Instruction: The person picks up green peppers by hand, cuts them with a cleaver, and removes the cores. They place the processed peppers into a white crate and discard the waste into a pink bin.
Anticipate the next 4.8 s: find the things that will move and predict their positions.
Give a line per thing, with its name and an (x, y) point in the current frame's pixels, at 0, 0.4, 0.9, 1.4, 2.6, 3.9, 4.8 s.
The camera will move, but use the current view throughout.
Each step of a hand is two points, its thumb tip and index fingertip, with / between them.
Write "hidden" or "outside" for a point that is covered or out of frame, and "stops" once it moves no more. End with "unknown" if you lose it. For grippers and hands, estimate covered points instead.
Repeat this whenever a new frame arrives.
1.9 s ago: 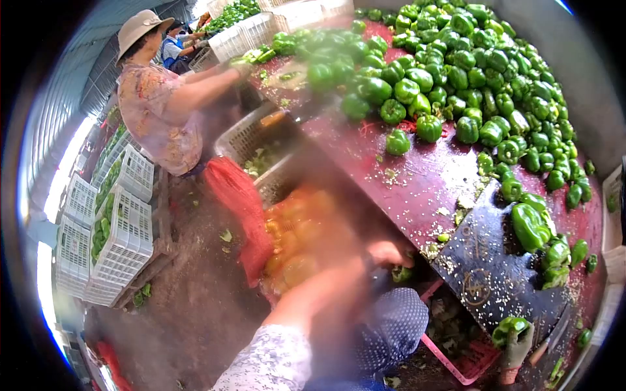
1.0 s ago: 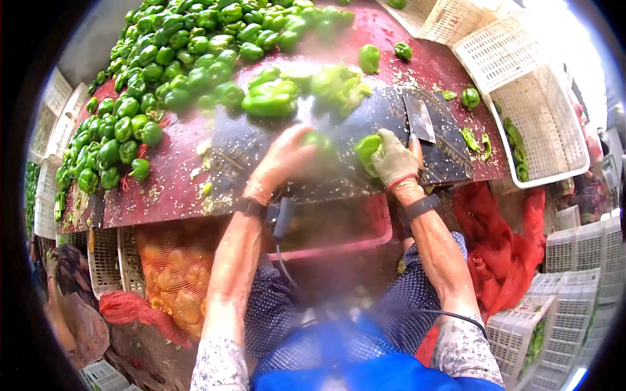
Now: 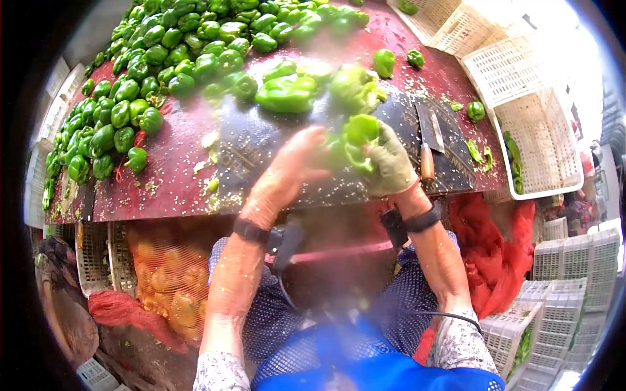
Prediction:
hollow green pepper half: (360, 137) (306, 142) (298, 129) (359, 128) hidden hidden hidden
small green pepper piece: (334, 152) (325, 146) (314, 138) (302, 131) hidden hidden hidden
split green pepper: (364, 96) (364, 96) (364, 96) (364, 96) (364, 96) (326, 144) (319, 145)
left hand: (311, 133)/(326, 133) (275, 122)/(313, 123) (277, 119)/(301, 114) (286, 119)/(310, 112) (340, 149)/(347, 138) (313, 135)/(329, 129) (323, 146)/(324, 127)
right hand: (355, 147)/(359, 116) (322, 149)/(326, 132) (312, 156)/(318, 114) (338, 151)/(351, 118) (573, 250)/(572, 245) (334, 171)/(339, 150) (317, 161)/(324, 149)

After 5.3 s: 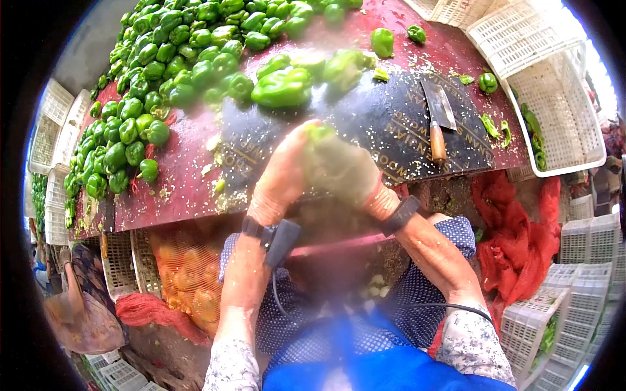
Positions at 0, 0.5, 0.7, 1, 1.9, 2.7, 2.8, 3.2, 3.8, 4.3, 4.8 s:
cleaver with wooden handle: (438, 108) (438, 108) (438, 108) (438, 108) (438, 108) (438, 108) (438, 108) (437, 103) (381, 115) (322, 152) (378, 129)
split green pepper: (318, 137) (314, 135) (306, 147) (293, 135) (317, 159) (323, 158) (319, 148) (322, 138) (313, 133) (307, 129) (266, 119)
left hand: (300, 131)/(319, 124) (294, 125)/(311, 116) (292, 128)/(302, 115) (265, 120)/(287, 109) (294, 135)/(311, 131) (314, 151)/(316, 135) (315, 154)/(316, 132) (321, 166)/(317, 139) (311, 157)/(306, 134) (307, 154)/(301, 131) (244, 132)/(245, 107)
right hand: (313, 166)/(316, 156) (323, 184)/(316, 173) (318, 185)/(314, 178) (331, 182)/(322, 160) (336, 148)/(323, 139) (334, 149)/(342, 142) (342, 136)/(344, 130) (433, 121)/(446, 106) (404, 153)/(402, 118) (368, 186)/(356, 157) (400, 159)/(396, 138)

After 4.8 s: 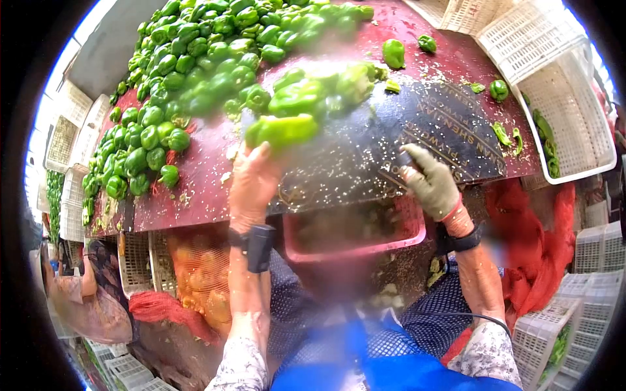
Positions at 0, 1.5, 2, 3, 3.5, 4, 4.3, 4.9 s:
cleaver with wooden handle: (389, 140) (427, 126) (427, 126) (417, 110) (301, 178) (307, 173) (310, 179) (369, 165)
split green pepper: (282, 131) (434, 189) (380, 179) (322, 163) (330, 149) (300, 141) (309, 144) (257, 147)
left hand: (260, 143)/(262, 120) (402, 194)/(405, 166) (369, 180)/(374, 157) (308, 154)/(319, 143) (328, 187)/(330, 173) (298, 167)/(300, 149) (299, 168)/(297, 150) (259, 145)/(273, 135)
right hand: (408, 168)/(404, 148) (449, 181)/(439, 168) (399, 173)/(386, 164) (418, 159)/(425, 134) (380, 212)/(365, 188) (383, 216)/(368, 195) (386, 216)/(369, 198) (405, 204)/(402, 175)

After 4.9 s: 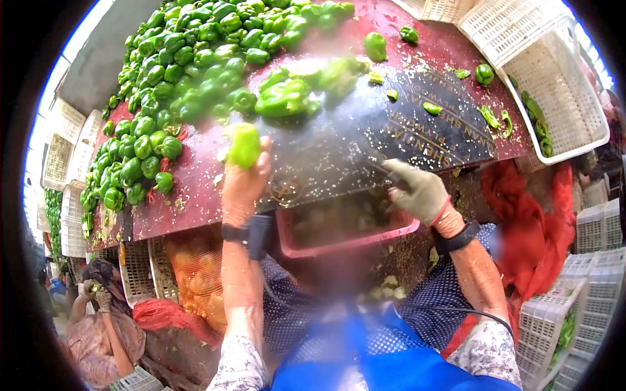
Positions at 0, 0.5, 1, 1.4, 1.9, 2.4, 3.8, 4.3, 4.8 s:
cleaver with wooden handle: (357, 156) (358, 116) stops
split green pepper: (244, 146) (310, 152) (583, 229) hidden hidden hidden hidden hidden hidden
split green pepper: (339, 76) (339, 76) (339, 76) (339, 76) (325, 75) (308, 146) (306, 179) (301, 163) (267, 161)
left hand: (245, 143)/(259, 133) (306, 153)/(307, 141) (325, 151)/(327, 138) (328, 152)/(333, 141) (289, 142)/(296, 131) (277, 143)/(305, 131) (300, 157)/(323, 144) (302, 143)/(304, 135) (235, 141)/(259, 133)
right hand: (393, 190)/(387, 162) (343, 171)/(341, 148) (570, 233)/(569, 222) (580, 128)/(574, 116) (316, 91)/(324, 69) (321, 142)/(322, 123) (310, 206)/(299, 171) (303, 187)/(305, 159) (344, 136)/(349, 113)

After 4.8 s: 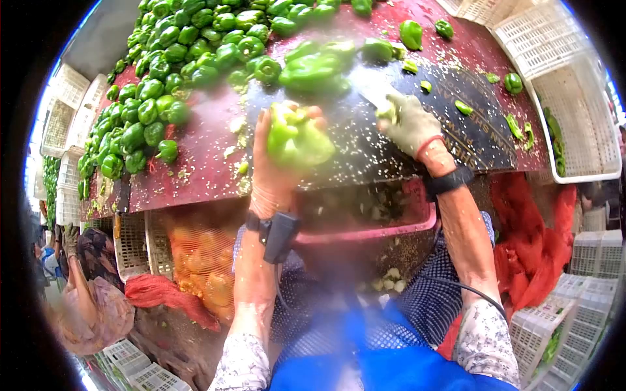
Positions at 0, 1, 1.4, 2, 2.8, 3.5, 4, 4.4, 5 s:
cleaver with wooden handle: (372, 88) (372, 88) (372, 88) (392, 103) (317, 119) (393, 101) stops
split green pepper: (297, 139) (357, 139) (356, 129) (327, 119) (327, 98) (345, 128) (403, 129) (547, 161) hidden
pale pepper core: (387, 112) hidden hidden (380, 123) (380, 123) (380, 123) (380, 123) (380, 123) (363, 152)
left hand: (263, 111)/(293, 105) (313, 110)/(329, 105) (329, 133)/(331, 107) (291, 112)/(319, 102) (318, 125)/(328, 114) (329, 118)/(342, 110) (340, 117)/(350, 112) (318, 112)/(346, 102) (284, 106)/(299, 97)
right hand: (380, 122)/(387, 99) (378, 120)/(363, 110) (384, 131)/(369, 110) (417, 161)/(429, 132) (391, 176)/(383, 150) (402, 140)/(405, 111) (422, 117)/(399, 103) (553, 181)/(549, 164) (578, 192)/(577, 172)

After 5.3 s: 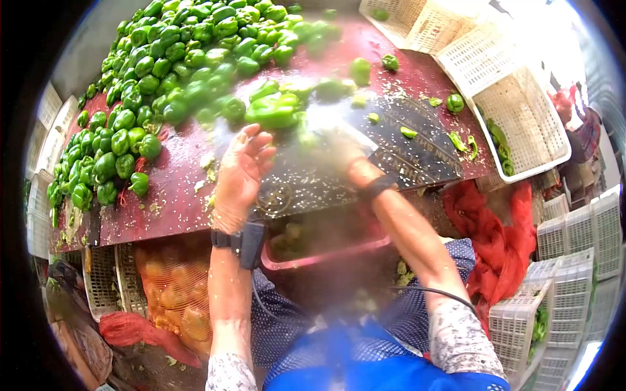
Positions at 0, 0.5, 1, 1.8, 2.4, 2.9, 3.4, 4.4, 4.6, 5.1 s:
large long green pepper: (273, 110) (273, 110) (267, 110) (300, 156) (254, 158) (277, 160) (288, 173) (294, 173) (289, 171) (268, 180)
long green pepper slice: hidden hidden hidden hidden (305, 144) (296, 125) stops
pale pepper core: (314, 195) (302, 220) hidden hidden hidden hidden hidden hidden hidden hidden
left hand: (242, 138)/(255, 128) (209, 142)/(225, 131) (207, 140)/(222, 130) (300, 160)/(284, 138) (230, 146)/(256, 135) (257, 142)/(277, 133) (283, 149)/(289, 136) (290, 152)/(288, 132) (281, 153)/(272, 128) (255, 148)/(280, 123)
right hand: (314, 151)/(323, 133) (315, 217)/(320, 215) (274, 130)/(281, 105) (311, 158)/(318, 141) (313, 154)/(318, 127) (284, 197)/(280, 167) (293, 198)/(295, 171) (306, 197)/(316, 184) (321, 196)/(329, 188) (323, 196)/(319, 175)

